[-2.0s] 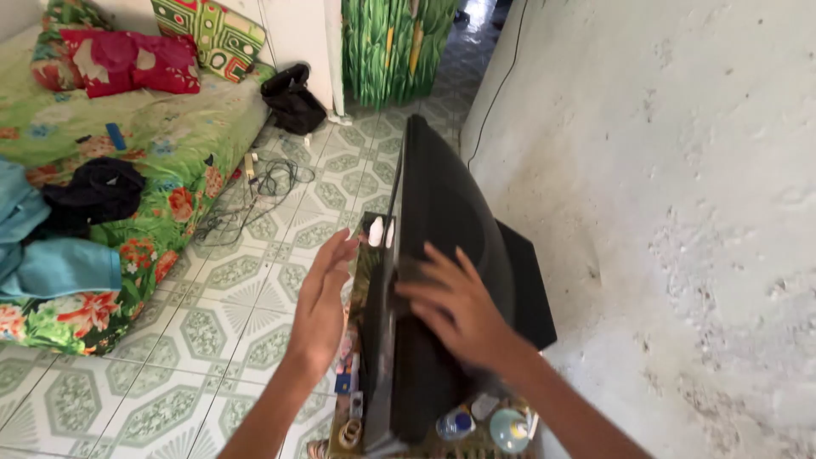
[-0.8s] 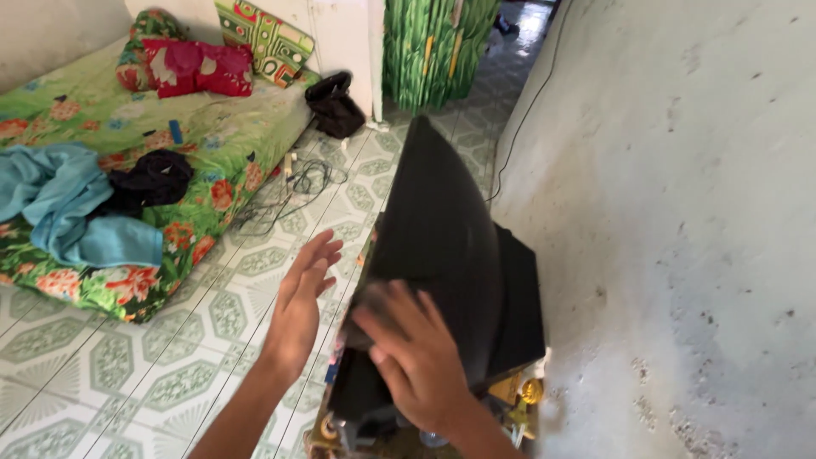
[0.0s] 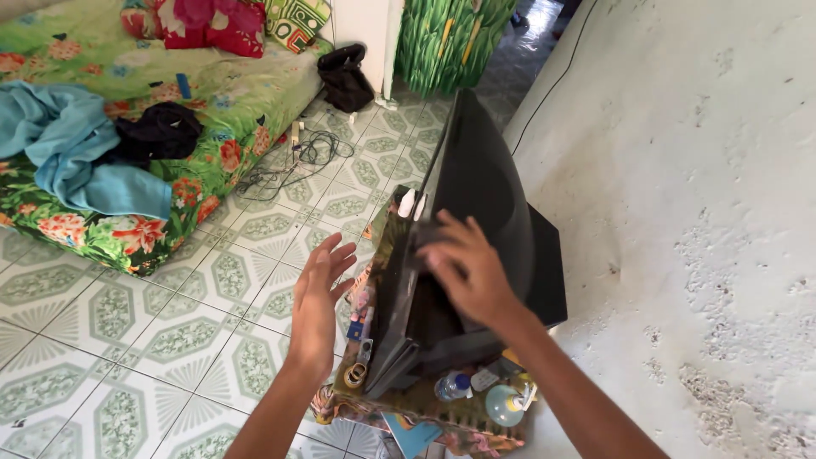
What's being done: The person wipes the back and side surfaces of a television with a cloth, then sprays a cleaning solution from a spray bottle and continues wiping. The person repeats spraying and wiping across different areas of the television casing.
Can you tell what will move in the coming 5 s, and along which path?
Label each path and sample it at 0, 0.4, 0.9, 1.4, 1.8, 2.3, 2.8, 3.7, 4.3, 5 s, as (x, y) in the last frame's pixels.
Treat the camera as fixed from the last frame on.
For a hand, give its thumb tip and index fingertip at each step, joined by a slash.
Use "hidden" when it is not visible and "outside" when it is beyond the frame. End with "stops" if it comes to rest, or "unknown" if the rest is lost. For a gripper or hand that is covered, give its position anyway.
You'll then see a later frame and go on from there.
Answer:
dark grey cloth: (430, 240) (417, 235) (426, 197) (449, 156) (474, 130) (467, 113) (462, 112) (462, 213) (456, 247) (489, 248)
left hand: (321, 255)/(339, 237) (344, 244)/(357, 229) (350, 227)/(357, 213) (374, 180)/(374, 169) (396, 172)/(389, 163) (416, 180)/(412, 171) (414, 186)/(409, 175) (391, 222)/(397, 206) (373, 260)/(380, 247) (404, 248)/(404, 228)
right hand: (423, 278)/(416, 271) (418, 265)/(409, 254) (427, 220)/(414, 208) (450, 171)/(444, 174) (462, 152)/(455, 145) (459, 119)/(456, 116) (459, 111)/(457, 106) (464, 258)/(456, 235) (452, 279)/(443, 263) (497, 265)/(487, 249)

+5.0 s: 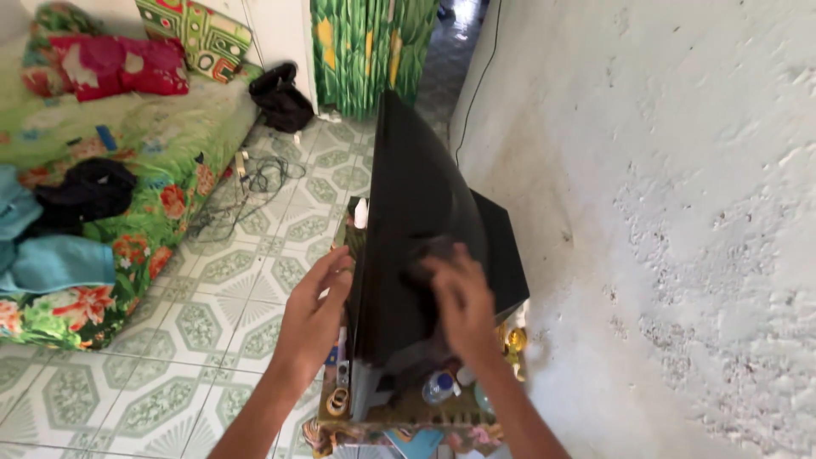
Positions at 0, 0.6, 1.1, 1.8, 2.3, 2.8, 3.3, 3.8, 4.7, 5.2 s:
dark grey cloth: (431, 258) (415, 238) (412, 238) (454, 198) (418, 179) (417, 132) (417, 143) (402, 124) (482, 219) (485, 248)
left hand: (344, 279)/(344, 256) (364, 248)/(361, 226) (375, 228)/(358, 209) (363, 204)/(352, 189) (390, 156)/(381, 147) (394, 149)/(377, 135) (392, 149)/(373, 141) (396, 145)/(368, 136) (383, 126)/(366, 100) (377, 208)/(375, 178)
right hand: (441, 274)/(430, 258) (416, 258)/(408, 234) (414, 270)/(405, 243) (459, 192)/(459, 186) (415, 197)/(407, 177) (422, 126)/(418, 118) (423, 159)/(413, 144) (405, 137)/(396, 121) (479, 230)/(480, 224) (482, 253)/(486, 239)

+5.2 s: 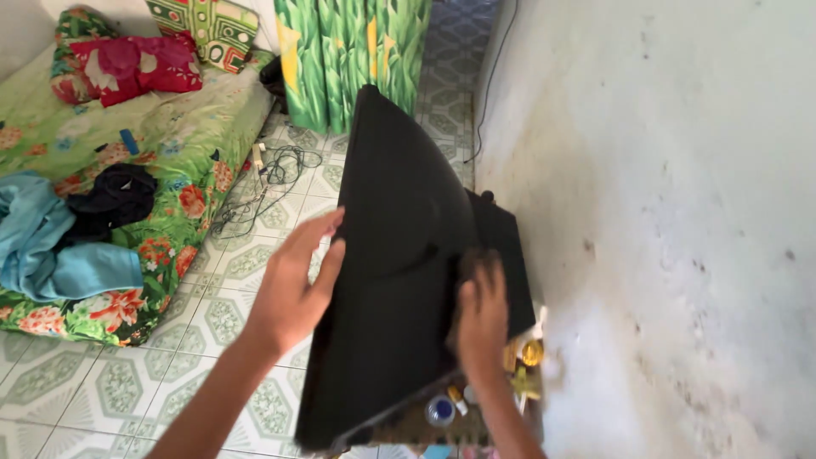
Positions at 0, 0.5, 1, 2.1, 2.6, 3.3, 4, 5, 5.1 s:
dark grey cloth: (473, 270) (375, 317) (347, 345) (489, 276) (493, 212) (486, 225) (500, 251) (448, 296) (390, 322)
left hand: (337, 246)/(337, 212) (268, 340)/(275, 296) (302, 348)/(307, 304) (419, 246)/(420, 213) (425, 210)/(424, 180) (419, 204)/(419, 173) (380, 222)/(398, 187) (248, 347)/(257, 306) (238, 357)/(247, 316)
right hand: (468, 278)/(477, 257) (386, 354)/(390, 319) (363, 386)/(354, 345) (473, 295)/(488, 270) (484, 227)/(491, 208) (480, 241)/(480, 220) (490, 255)/(498, 237) (438, 321)/(438, 294) (393, 362)/(396, 327)

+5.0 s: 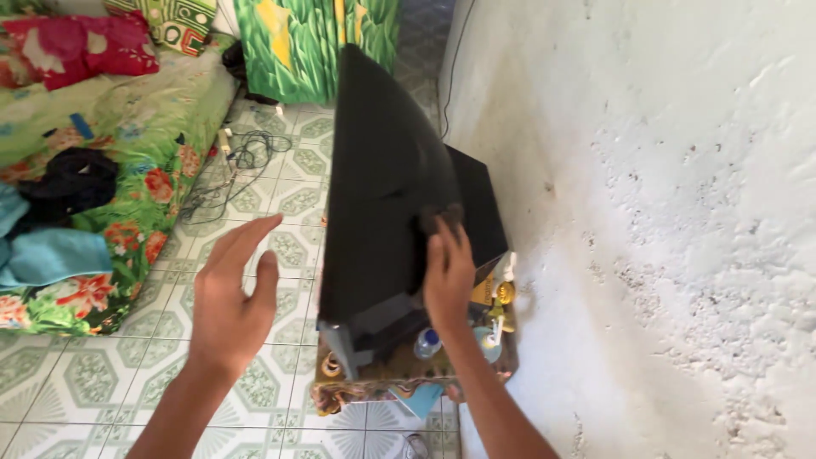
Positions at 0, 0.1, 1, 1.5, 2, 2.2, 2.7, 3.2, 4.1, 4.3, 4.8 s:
dark grey cloth: (440, 222) (392, 241) (426, 245) (459, 246) (455, 293) (435, 301) (334, 332) (241, 446) outside outside outside
pale blue spray bottle with yellow and white trigger: (488, 342) (488, 342) (488, 342) (488, 342) (488, 342) (466, 345) (508, 356) outside outside outside outside
left hand: (268, 256)/(275, 218) (259, 266)/(265, 228) (282, 318)/(287, 281) (466, 258)/(464, 260) (475, 316)/(429, 282) (455, 306)/(416, 273) (348, 336)/(327, 303) (228, 437)/(228, 387) outside/(194, 408) outside/(189, 406) outside/(198, 424)
right hand: (433, 242)/(430, 222) (397, 275)/(397, 247) (438, 247)/(438, 231) (509, 223)/(473, 203) (479, 327)/(496, 306) (468, 337)/(482, 323) (540, 292)/(532, 301) (448, 402)/(467, 377) outside/(452, 457) outside outside/(454, 449)

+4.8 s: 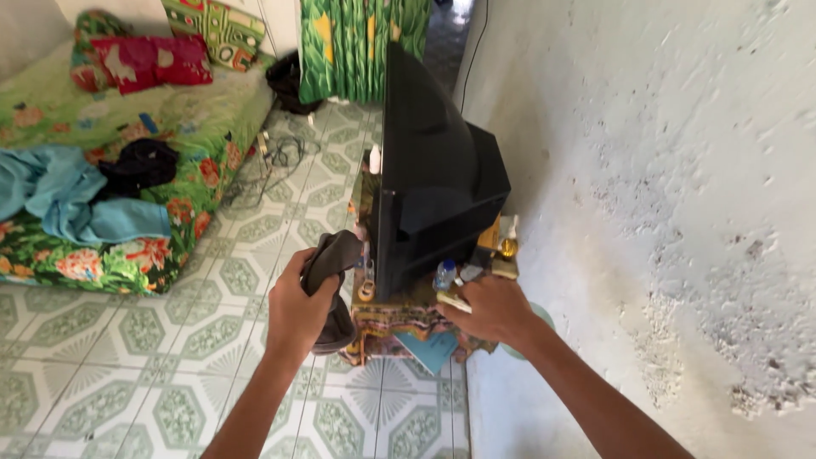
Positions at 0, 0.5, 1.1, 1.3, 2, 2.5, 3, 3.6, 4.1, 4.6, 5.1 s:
dark grey cloth: (331, 280) (340, 283) (353, 284) (355, 281) (360, 284) (372, 287) (370, 295) (390, 259) (403, 288) (412, 307) (425, 322)
pale blue spray bottle with yellow and white trigger: (525, 330) (533, 311) (551, 310) (539, 319) (548, 332) (537, 350) (531, 358) (481, 298) (496, 295) (492, 305) (492, 305)
left hand: (334, 278)/(320, 253) (343, 284)/(328, 257) (356, 282)/(341, 256) (358, 277)/(343, 250) (364, 280)/(350, 256) (377, 283)/(361, 258) (373, 291)/(358, 267) (393, 256)/(378, 237) (410, 282)/(402, 264) (414, 303)/(416, 281) (412, 314)/(408, 298)
right hand: (445, 309)/(470, 308) (468, 257)/(492, 268) (492, 244)/(511, 266) (477, 261)/(500, 278) (496, 267)/(506, 283) (483, 290)/(497, 317) (498, 291)/(499, 314) (480, 254)/(470, 261) (499, 257)/(498, 257) (465, 307)/(467, 299) (436, 320)/(446, 300)

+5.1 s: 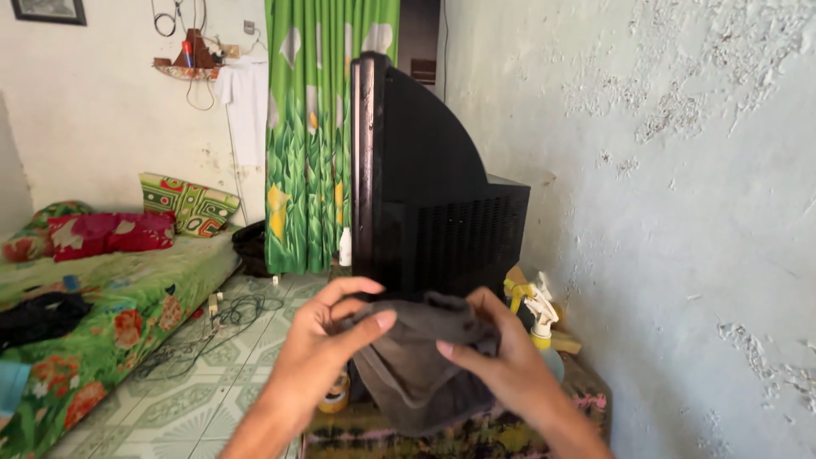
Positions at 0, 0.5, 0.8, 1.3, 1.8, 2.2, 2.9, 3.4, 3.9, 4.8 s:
dark grey cloth: (414, 357) (411, 363) (411, 357) (434, 351) (442, 293) (454, 251) (387, 142) (378, 202) (360, 123) (407, 198)
left hand: (384, 323)/(378, 304) (418, 317)/(416, 319) (417, 314)/(400, 318) (413, 320)/(424, 311) (403, 272)/(411, 268) (415, 213)/(414, 215) (329, 89)/(358, 66) (325, 97)/(353, 71) (313, 90)/(340, 57) (320, 104)/(345, 69)
right hand: (436, 348)/(452, 319) (433, 333)/(434, 314) (468, 328)/(482, 322) (455, 337)/(446, 302) (425, 301)/(443, 250) (441, 260)/(439, 240) (424, 184)/(373, 133) (411, 192)/(354, 171) (410, 162)/(350, 112) (444, 211)/(397, 156)

